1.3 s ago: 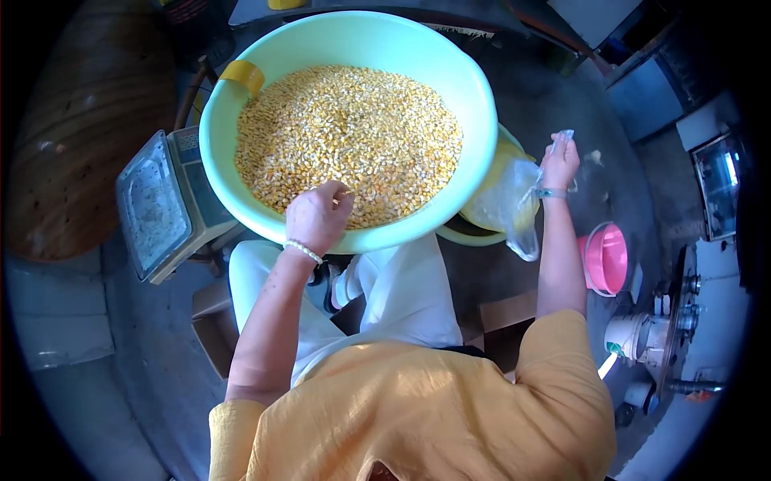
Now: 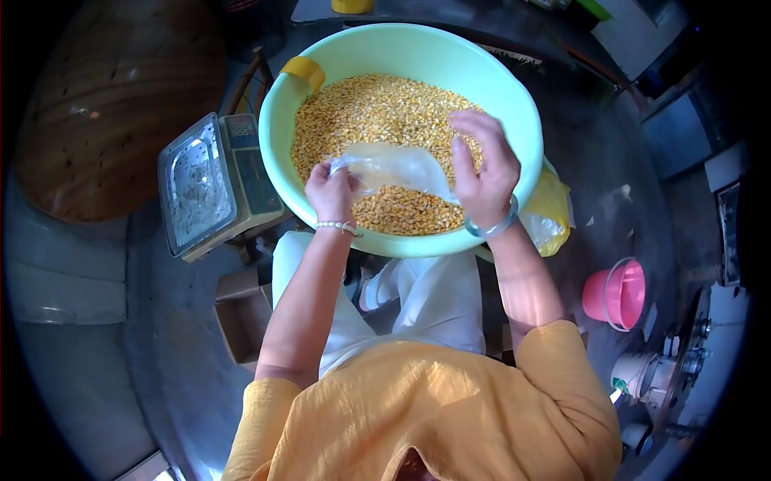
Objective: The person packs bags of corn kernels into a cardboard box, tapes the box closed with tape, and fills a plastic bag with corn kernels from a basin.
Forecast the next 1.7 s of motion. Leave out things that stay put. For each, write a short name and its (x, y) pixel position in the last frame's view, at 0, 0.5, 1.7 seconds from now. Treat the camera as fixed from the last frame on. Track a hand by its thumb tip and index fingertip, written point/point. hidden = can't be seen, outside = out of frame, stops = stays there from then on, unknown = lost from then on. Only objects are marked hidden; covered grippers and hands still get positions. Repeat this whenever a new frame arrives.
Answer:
clear plastic bag: (395, 170) (397, 165) (376, 181)
left hand: (343, 163)/(343, 163) (360, 176)/(346, 171) (360, 196)/(356, 197)
right hand: (458, 136)/(460, 117) (400, 165)/(392, 138) (391, 171)/(368, 164)

